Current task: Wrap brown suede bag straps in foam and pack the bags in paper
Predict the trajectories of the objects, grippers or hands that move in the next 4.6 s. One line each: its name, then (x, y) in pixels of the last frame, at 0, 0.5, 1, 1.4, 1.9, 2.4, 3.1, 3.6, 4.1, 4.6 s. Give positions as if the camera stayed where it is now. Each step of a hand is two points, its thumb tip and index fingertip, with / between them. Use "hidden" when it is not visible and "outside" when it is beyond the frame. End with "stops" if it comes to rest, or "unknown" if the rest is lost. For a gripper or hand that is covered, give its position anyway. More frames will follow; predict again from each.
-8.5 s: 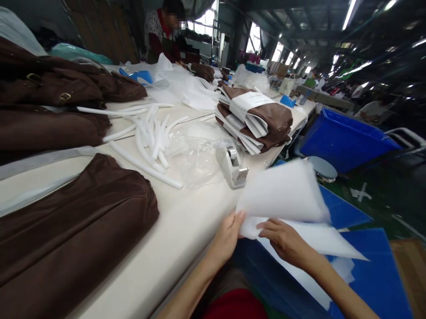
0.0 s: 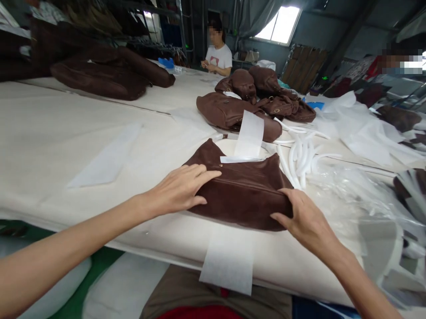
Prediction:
brown suede bag: (236, 193) (234, 189) (242, 189) (238, 188) (234, 189) (235, 189) (232, 184) (233, 183) (230, 188) (235, 189)
left hand: (203, 204)/(217, 178) (226, 205)/(235, 188) (210, 189)/(212, 192) (187, 194)/(191, 186) (173, 193)/(175, 189) (184, 200)/(184, 199) (226, 204)/(236, 186) (224, 204)/(235, 186) (222, 206)/(234, 188) (214, 193)/(219, 174)
right hand: (274, 213)/(275, 195) (264, 206)/(265, 197) (255, 208)/(255, 207) (250, 206)/(225, 199) (249, 213)/(223, 210) (249, 217)/(223, 215) (253, 218)/(242, 207) (299, 223)/(289, 219) (259, 184)/(270, 170) (244, 198)/(249, 178)

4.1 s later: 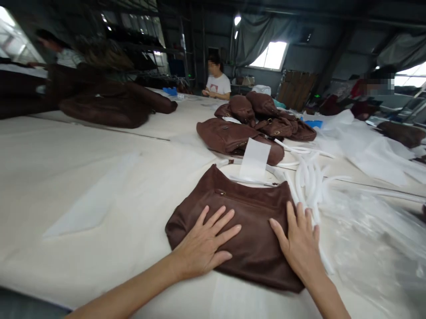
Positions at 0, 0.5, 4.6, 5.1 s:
brown suede bag: (236, 229) (242, 231) (237, 229) (252, 233)
left hand: (228, 255)/(241, 230) (217, 237)/(224, 211) (237, 244)/(244, 230) unknown
right hand: (270, 223)/(281, 204) (254, 242)/(257, 215) (319, 297)/(315, 276) (230, 254)/(229, 255)

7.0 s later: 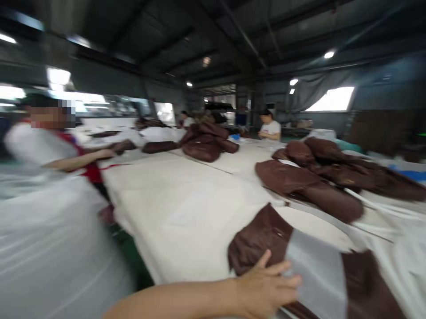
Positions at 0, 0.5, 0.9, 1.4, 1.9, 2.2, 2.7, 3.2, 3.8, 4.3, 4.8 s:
brown suede bag: (310, 270) (311, 276) (312, 281) (307, 265) (308, 267) (311, 265) (308, 271) (307, 278) (297, 275) (306, 279) (308, 278)
long white paper strip: (316, 270) (316, 270) (316, 270) (316, 270) (316, 270) (316, 270) (316, 270) (316, 270) (316, 270) (316, 270) outside

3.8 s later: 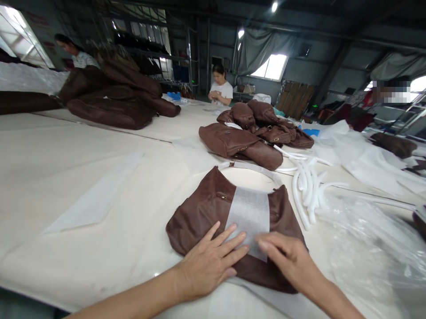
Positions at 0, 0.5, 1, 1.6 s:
long white paper strip: (248, 220) (248, 220) outside (246, 235)
left hand: (231, 267)/(248, 248) (239, 270)/(249, 250) (237, 267)/(247, 249) (239, 246)/(238, 251)
right hand: (262, 245)/(254, 246) outside outside (249, 230)/(256, 243)

